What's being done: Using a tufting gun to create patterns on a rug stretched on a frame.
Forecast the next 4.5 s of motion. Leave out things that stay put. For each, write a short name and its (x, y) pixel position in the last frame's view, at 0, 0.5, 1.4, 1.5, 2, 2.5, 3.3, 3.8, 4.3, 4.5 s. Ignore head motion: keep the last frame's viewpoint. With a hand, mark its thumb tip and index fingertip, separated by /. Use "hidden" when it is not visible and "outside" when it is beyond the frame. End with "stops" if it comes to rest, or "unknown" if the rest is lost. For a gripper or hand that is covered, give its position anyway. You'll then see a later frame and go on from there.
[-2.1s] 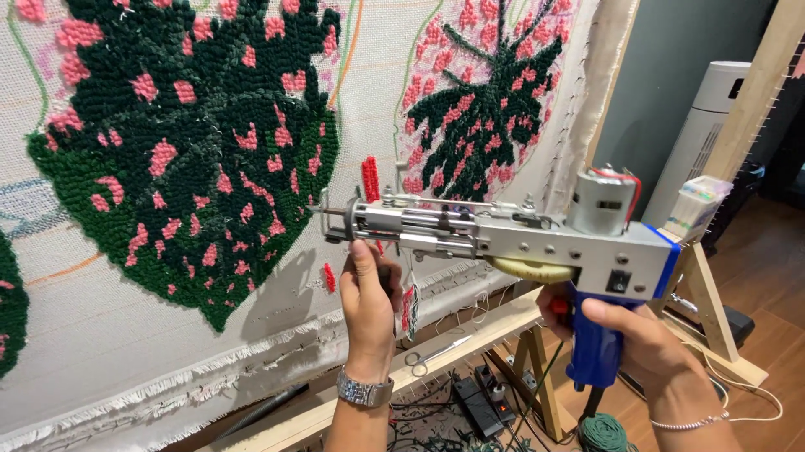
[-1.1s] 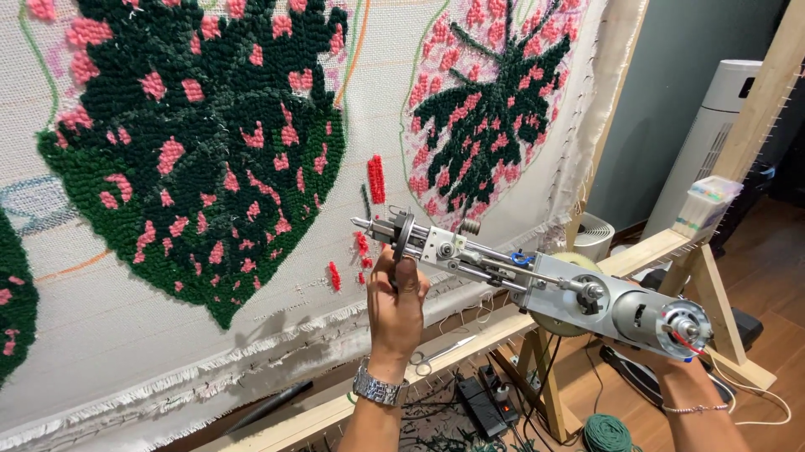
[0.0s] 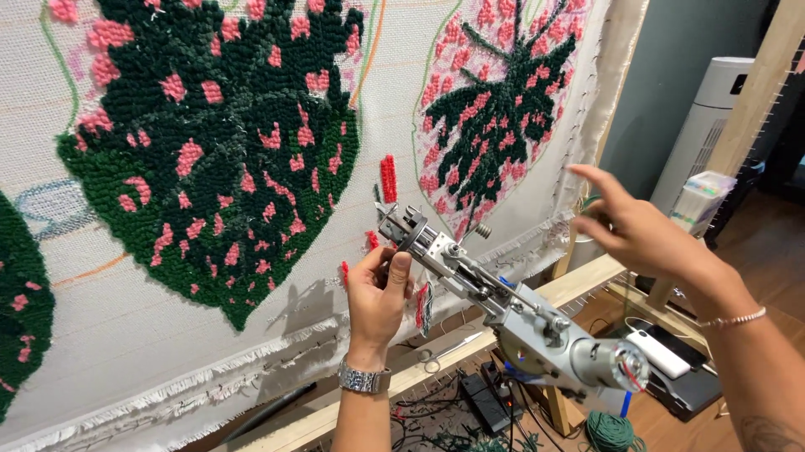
silver and blue tufting gun: (522, 314) (512, 322) (487, 291) (485, 290) (480, 289) (485, 294) (481, 316) (462, 365) (455, 365) (457, 370)
green yarn strand: (584, 207) (505, 232) (483, 217) (478, 216) (472, 215) (463, 218) (453, 217) (472, 288) (480, 320) (465, 282)
left hand: (404, 257)/(410, 272) (405, 258)/(405, 267) (385, 247)/(381, 256) (384, 247)/(380, 260) (377, 248)/(373, 264) (383, 249)/(377, 264) (386, 263)/(380, 262) (400, 284)/(407, 241) (407, 299)/(428, 252) (409, 296)/(425, 253)
right hand: (576, 226)/(571, 168) (514, 232)/(509, 231) (502, 218)/(491, 211) (501, 216)/(493, 214) (494, 217)/(481, 210) (475, 226)/(467, 217) (438, 174)/(434, 178) (416, 203)/(407, 205) (412, 227)/(404, 225) (443, 183)/(435, 181)

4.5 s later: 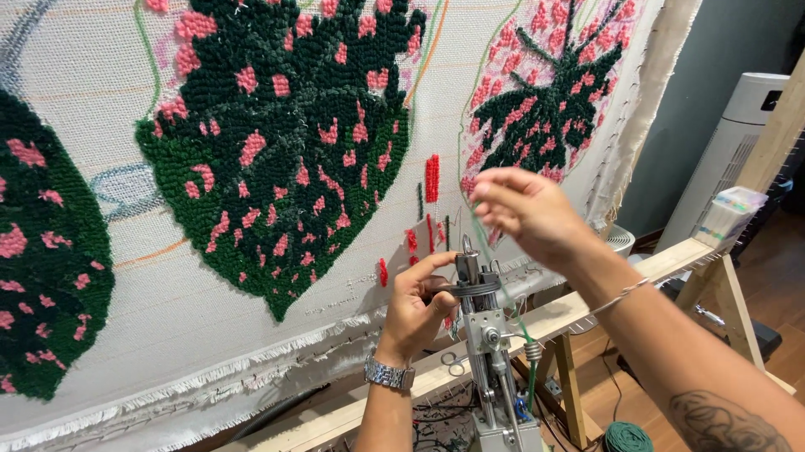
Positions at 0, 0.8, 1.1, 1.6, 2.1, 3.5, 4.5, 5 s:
silver and blue tufting gun: (494, 374) (489, 374) (478, 374) (500, 374) (539, 375) (539, 374) (503, 380) (478, 381)
green yarn strand: (501, 286) (508, 315) (499, 318) (505, 281) (543, 295) (547, 302) (516, 318) (485, 316)
wire yarn threader with tassel: (453, 324) hidden hidden hidden hidden hidden hidden (451, 241)
left hand: (452, 298)/(461, 256) (448, 303)/(462, 256) (441, 303)/(454, 241) (457, 302)/(459, 307) (499, 305)/(473, 314) (499, 301)/(480, 319) (470, 312)/(462, 268) (433, 313)/(440, 301)
right hand: (485, 187)/(475, 184) (453, 229)/(446, 220) (466, 206)/(458, 200) (469, 179)/(457, 158) (438, 204)/(411, 173) (416, 217)/(389, 195) (464, 256)/(452, 258) (453, 220)/(465, 216)

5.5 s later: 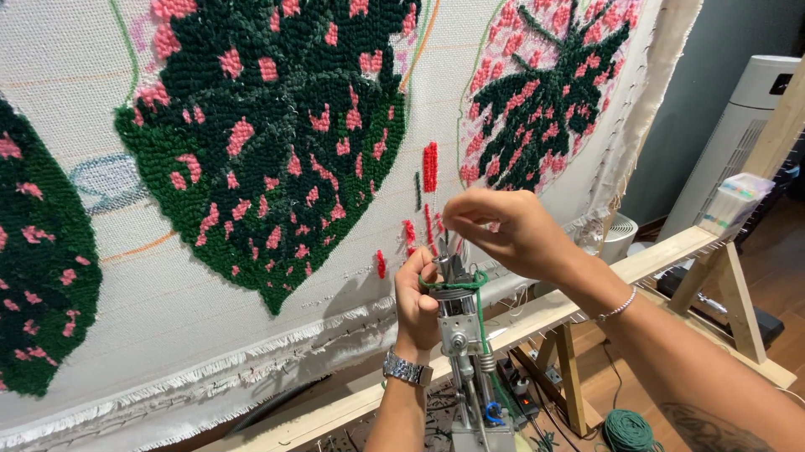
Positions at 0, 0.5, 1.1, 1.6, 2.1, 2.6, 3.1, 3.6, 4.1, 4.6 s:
silver and blue tufting gun: (469, 374) (461, 374) (463, 375) (470, 375) (481, 368) (499, 366) (504, 367) (503, 366) (498, 367) (496, 368)
green yarn strand: (479, 308) (473, 310) (474, 311) (482, 312) (489, 292) (514, 297) (459, 275) (456, 274) (508, 291) (510, 294)
wire yarn threader with tassel: (447, 239) hidden hidden hidden (427, 251) (432, 255) (434, 256) (433, 255) (421, 254) (425, 253)
left hand: (429, 305)/(427, 282) (420, 304)/(426, 281) (423, 299)/(428, 280) (429, 296)/(428, 281) (438, 289)/(437, 272) (463, 293)/(417, 281) (472, 290)/(416, 283) (470, 294)/(415, 280) (459, 291)/(413, 271) (458, 291)/(413, 272)
right hand: (456, 221)/(452, 210) (451, 249)/(443, 237) (458, 272)/(433, 251) (460, 272)/(448, 261) (489, 266)/(472, 250) (518, 292)/(502, 276) (529, 295)/(519, 290) (524, 304)/(509, 295) (503, 284)/(488, 265) (510, 295)/(487, 266)

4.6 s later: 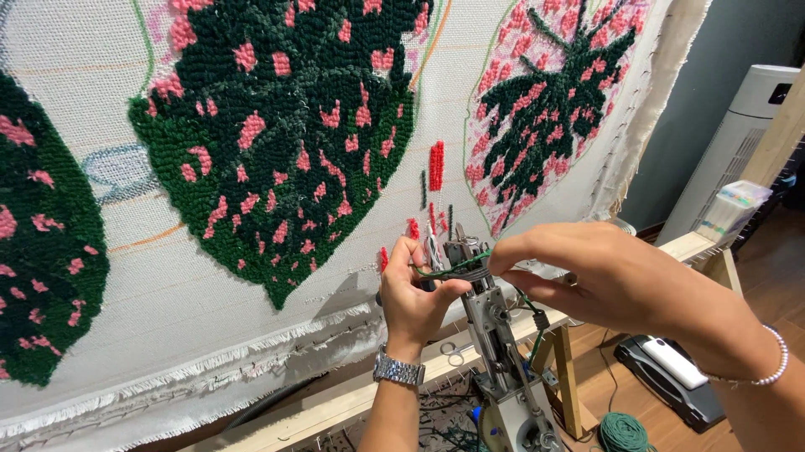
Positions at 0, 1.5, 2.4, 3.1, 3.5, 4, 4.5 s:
silver and blue tufting gun: (503, 364) (506, 365) (500, 367) (458, 368) (455, 373) (431, 367) (417, 366)
green yarn strand: (518, 291) (447, 263) (515, 295) (483, 312) (480, 319) (455, 246) (501, 260)
wire yarn threader with tassel: (435, 249) (423, 239) (376, 236) (467, 275) (519, 297) (529, 268) (636, 295)
left hand: (467, 287)/(420, 268) (472, 291)/(421, 269) (469, 295)/(424, 270) (429, 304)/(442, 271) (426, 306)/(452, 273) (402, 297)/(436, 268) (380, 300)/(429, 259)
right hand: (520, 291)/(498, 262) (507, 276)/(490, 246) (493, 260)/(496, 231) (471, 251)/(452, 260) (478, 260)/(467, 266) (506, 242)/(508, 253) (553, 243)/(538, 241)

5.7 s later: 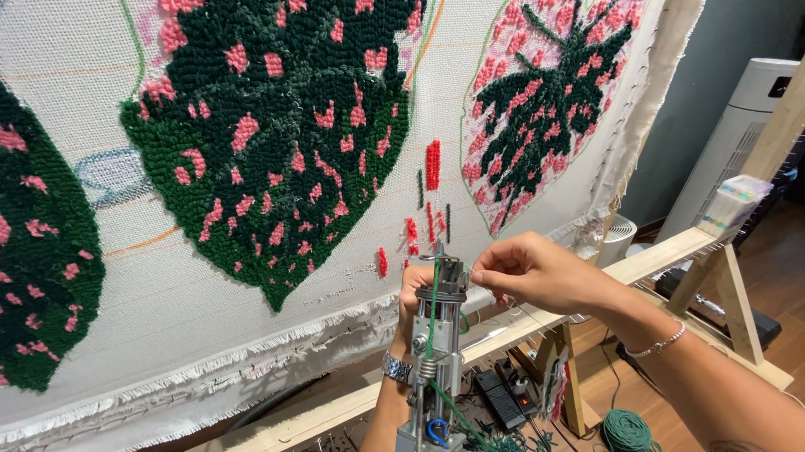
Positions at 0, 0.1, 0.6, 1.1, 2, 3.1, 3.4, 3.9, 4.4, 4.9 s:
silver and blue tufting gun: (434, 370) (428, 371) (401, 369) (403, 367) (413, 366) (479, 359) (483, 359) (488, 359) (495, 356) (493, 354)
green yarn strand: (434, 308) (466, 296) (384, 306) (387, 305) (429, 353) (508, 292) (514, 297) (519, 293) (505, 275) (502, 270)
wire yarn threader with tassel: (555, 379) (554, 381) (566, 288) (484, 287) (479, 296) stops
left hand: (404, 301)/(448, 304) (404, 301)/(447, 303) (398, 302)/(437, 295) (355, 352)/(395, 330) (369, 281)/(395, 264) (412, 269)/(375, 258) (414, 269)/(376, 258) (426, 265)/(381, 258) (434, 260)/(405, 255) (435, 259)/(401, 254)
right hand: (474, 278)/(475, 292) (480, 276)/(485, 290) (555, 215)/(552, 221) (501, 210)/(502, 208) (453, 328)/(449, 360) (599, 308)/(601, 328) (612, 318)/(612, 333) (627, 327)/(631, 341) (535, 321)/(515, 317) (524, 301)/(510, 299)

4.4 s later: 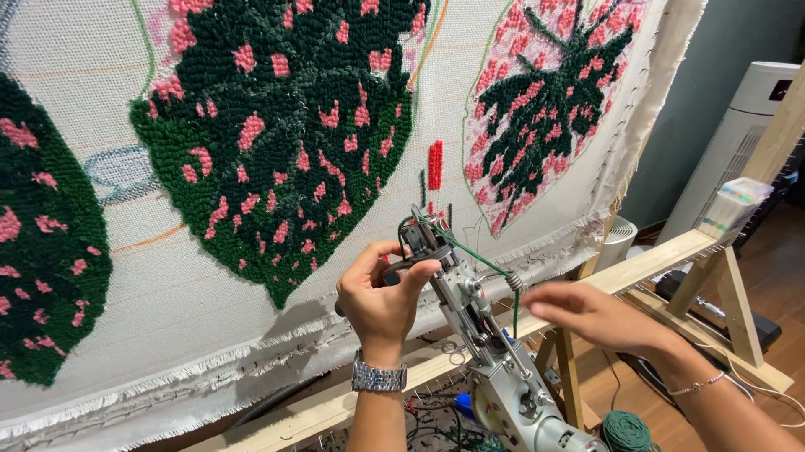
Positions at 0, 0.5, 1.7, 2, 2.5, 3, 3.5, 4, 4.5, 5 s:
silver and blue tufting gun: (496, 354) (493, 351) (491, 348) (491, 348) (489, 349) (493, 336) (514, 314) (549, 293) (594, 271) (656, 236)
green yarn strand: (506, 274) (502, 268) (507, 272) (506, 272) (503, 271) (494, 261) (460, 221) (483, 223) (445, 186) (466, 148)
left hand: (435, 257)/(405, 253) (436, 257)/(402, 252) (424, 252)/(388, 253) (423, 251)/(388, 254) (420, 248)/(387, 253) (417, 246)/(390, 252) (384, 234)/(384, 264) (403, 235)/(413, 266) (423, 236)/(439, 263) (479, 251)/(466, 241)
right hand: (535, 320)/(515, 316) (525, 299)/(511, 297) (538, 319)/(527, 324) (536, 322)/(526, 327) (536, 325)/(527, 332) (544, 334)/(523, 313) (613, 428)/(578, 356) (598, 373)/(582, 345) (699, 338)/(628, 326) (766, 293)/(696, 276)

